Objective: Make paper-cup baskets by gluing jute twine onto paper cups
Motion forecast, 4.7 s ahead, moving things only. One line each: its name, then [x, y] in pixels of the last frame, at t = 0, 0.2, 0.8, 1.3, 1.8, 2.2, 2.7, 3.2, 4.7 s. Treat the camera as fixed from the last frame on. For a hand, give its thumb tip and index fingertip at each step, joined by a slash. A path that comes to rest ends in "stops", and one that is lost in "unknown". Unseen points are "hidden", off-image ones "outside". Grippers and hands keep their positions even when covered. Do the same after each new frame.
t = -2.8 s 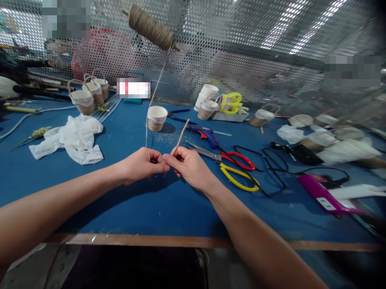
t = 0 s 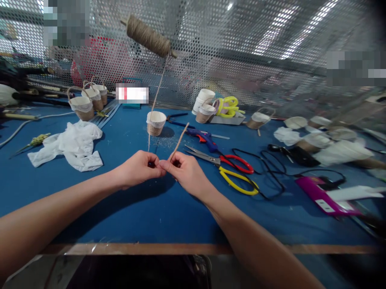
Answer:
jute twine strand: [154, 105] [153, 103] [159, 103] stops

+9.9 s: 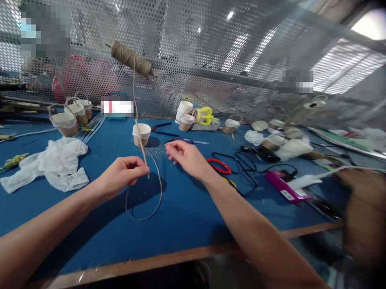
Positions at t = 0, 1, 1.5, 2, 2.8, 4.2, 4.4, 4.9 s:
twine-wrapped wire stick: [142, 150] [128, 137] [132, 141] [131, 141] [134, 142] [130, 140] stops
blue hot glue gun: [185, 141] [186, 153] [182, 161] [183, 167] stops
jute twine strand: [160, 181] [157, 169] [156, 172] stops
left hand: [152, 168]/[144, 174] [140, 152]/[133, 157] [142, 155]/[134, 161] [142, 157]/[137, 162] [143, 158]/[138, 164] [141, 155]/[135, 161] stops
right hand: [168, 149]/[165, 149] [184, 169]/[179, 164] [179, 175]/[176, 175] [176, 176]/[179, 181] [175, 176]/[176, 176] [176, 177]/[182, 187] [176, 177]/[186, 191] [177, 176]/[186, 191]

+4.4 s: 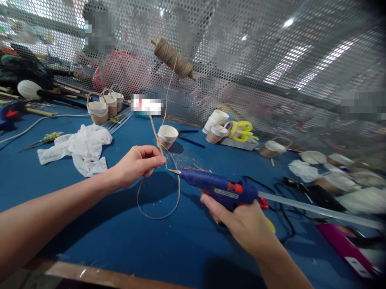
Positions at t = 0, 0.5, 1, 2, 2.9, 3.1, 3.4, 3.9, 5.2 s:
twine-wrapped wire stick: [158, 140] [158, 141] [161, 142] [172, 157] [195, 179] [198, 179] [197, 179] [197, 175] [196, 170]
blue hot glue gun: [221, 189] [221, 189] [223, 174] [230, 172] stops
jute twine strand: [179, 185] [180, 186] [180, 183] [181, 187] [180, 170] stops
left hand: [167, 159]/[159, 165] [167, 160]/[159, 166] [168, 162]/[160, 167] [178, 184]/[168, 188] [182, 201]/[177, 208] [176, 204]/[175, 207] [175, 206]/[173, 208] [175, 204]/[172, 206] [181, 201]/[168, 202]
right hand: [203, 196]/[212, 217] [203, 196]/[213, 218] [208, 182]/[221, 199] [200, 156]/[198, 159] [185, 192]/[187, 194] [188, 190]/[191, 193] [186, 191]/[186, 194] [180, 190]/[185, 192] [174, 186]/[184, 195]

